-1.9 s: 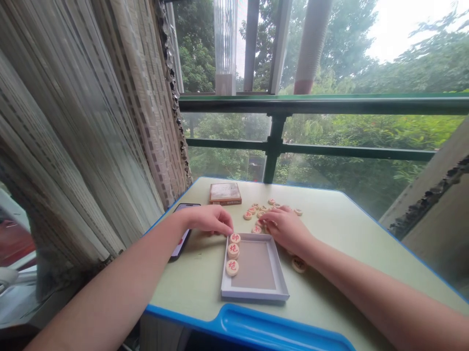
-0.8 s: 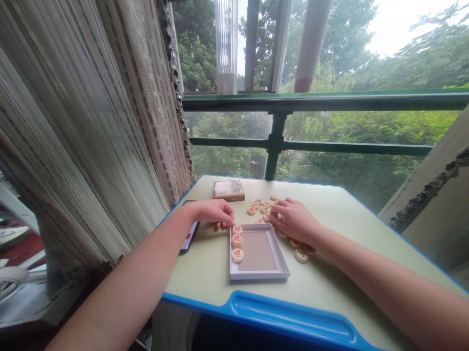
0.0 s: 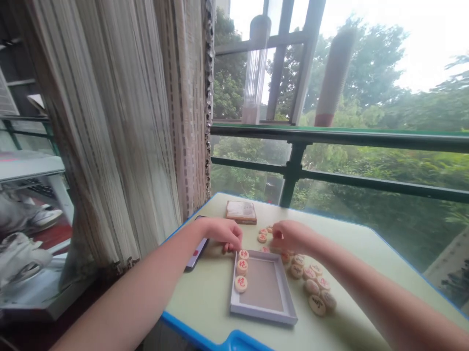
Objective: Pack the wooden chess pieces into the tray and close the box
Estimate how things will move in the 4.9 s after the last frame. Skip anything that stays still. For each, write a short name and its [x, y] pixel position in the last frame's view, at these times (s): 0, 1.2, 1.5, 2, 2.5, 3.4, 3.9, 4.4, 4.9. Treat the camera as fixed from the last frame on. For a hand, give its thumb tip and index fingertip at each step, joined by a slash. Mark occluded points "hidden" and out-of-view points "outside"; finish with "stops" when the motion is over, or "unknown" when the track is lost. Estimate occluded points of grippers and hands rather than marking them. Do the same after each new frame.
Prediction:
round wooden chess piece with red character: [277, 240] [260, 284] [260, 280] [247, 282] [244, 281] [242, 281] [241, 279] stops
right hand: [275, 242]/[278, 241] [265, 283]/[264, 283] [267, 284]/[262, 283] [252, 285]/[246, 282] [250, 286]/[241, 278] [252, 284]/[241, 284] [252, 284]/[239, 283] [254, 278]/[240, 281] [252, 280]/[239, 282]

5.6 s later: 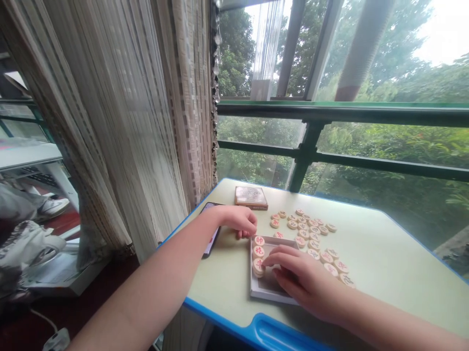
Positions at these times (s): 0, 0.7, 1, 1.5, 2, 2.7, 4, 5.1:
round wooden chess piece with red character: hidden hidden hidden [350, 283] [294, 279] [275, 257] [274, 269] [262, 272]
left hand: [252, 236]/[252, 236] [256, 228]/[258, 233] [249, 224]/[255, 229] [250, 226]/[256, 228] [254, 235]/[261, 235] [252, 227]/[253, 224] stops
right hand: [276, 272]/[263, 272] [357, 266]/[347, 254] [356, 271]/[345, 269] [354, 269]/[348, 267] [296, 275]/[292, 275] [280, 257]/[279, 257] [284, 267]/[281, 266] [278, 267]/[277, 276]

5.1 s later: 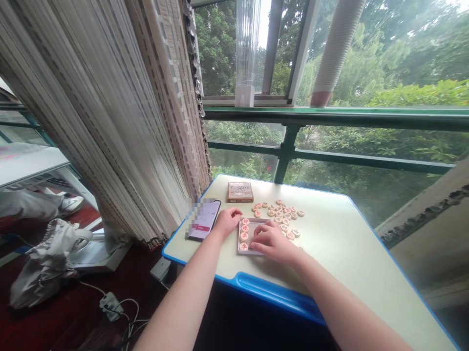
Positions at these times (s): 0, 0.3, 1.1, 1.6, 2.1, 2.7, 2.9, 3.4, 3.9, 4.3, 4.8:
round wooden chess piece with red character: hidden hidden hidden hidden [292, 254] [292, 254] [288, 247] [289, 245] [290, 244] [289, 242] [286, 245]
right hand: [251, 244]/[252, 249] [261, 237]/[254, 242] [278, 222]/[275, 222] [291, 216]/[289, 217] [300, 217]/[299, 218] [294, 239]/[297, 240] [291, 243]/[303, 247] [295, 246]/[294, 245] [295, 244]/[302, 246] [295, 240]/[294, 239] [289, 241]/[292, 242]

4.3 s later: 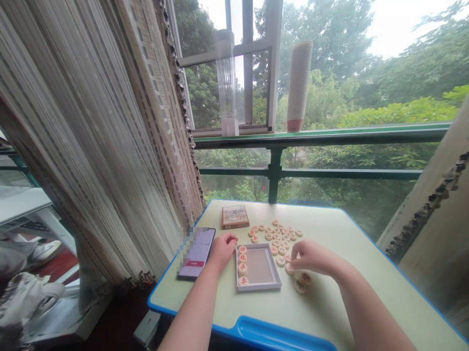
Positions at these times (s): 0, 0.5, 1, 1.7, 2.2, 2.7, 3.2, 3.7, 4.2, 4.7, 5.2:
left hand: [233, 241]/[237, 241] [233, 239]/[237, 239] [232, 239]/[236, 239] [233, 250]/[236, 240] [235, 258]/[239, 246] stops
right hand: [295, 264]/[294, 264] [289, 267]/[293, 268] [287, 272]/[286, 269] [290, 274]/[289, 266] [288, 269]/[288, 267] [291, 266]/[290, 262] [287, 267]/[286, 263] [288, 268]/[286, 265] [288, 272]/[285, 267] [289, 275]/[284, 270] [282, 274]/[282, 269]

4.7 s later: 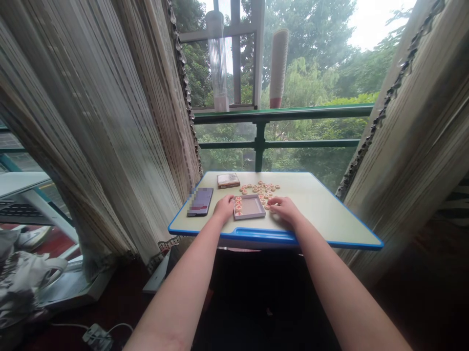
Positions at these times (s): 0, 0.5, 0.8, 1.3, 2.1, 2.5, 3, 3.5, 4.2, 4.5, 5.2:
round wooden chess piece with red character: [269, 206] [267, 205] [269, 204] [270, 206] [269, 205] [255, 192] [257, 197] [242, 213] stops
right hand: [271, 206]/[267, 205] [266, 205]/[266, 205] [266, 206]/[268, 206] [266, 207]/[268, 207] [267, 204]/[269, 205] [256, 193]/[260, 194] [255, 196]/[258, 196] [241, 215]/[243, 212] [242, 207]/[241, 206] [246, 203]/[244, 206] [246, 208]/[244, 210]

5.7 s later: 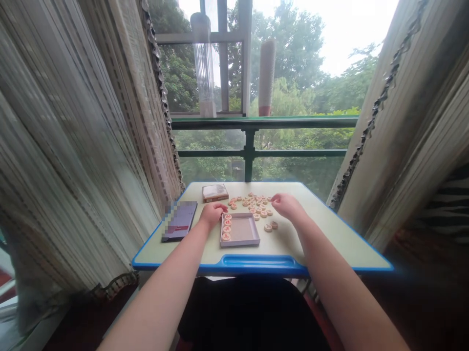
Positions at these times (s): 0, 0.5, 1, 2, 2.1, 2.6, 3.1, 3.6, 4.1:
round wooden chess piece with red character: hidden hidden hidden [234, 200] [234, 202] [236, 208] [235, 222] stops
right hand: [275, 201]/[270, 201] [262, 209]/[258, 208] [255, 209]/[251, 211] [236, 200]/[231, 200] [235, 200]/[232, 200] [237, 211]/[237, 209] [238, 223]/[236, 223] [237, 220]/[236, 220] [236, 220]/[233, 220]

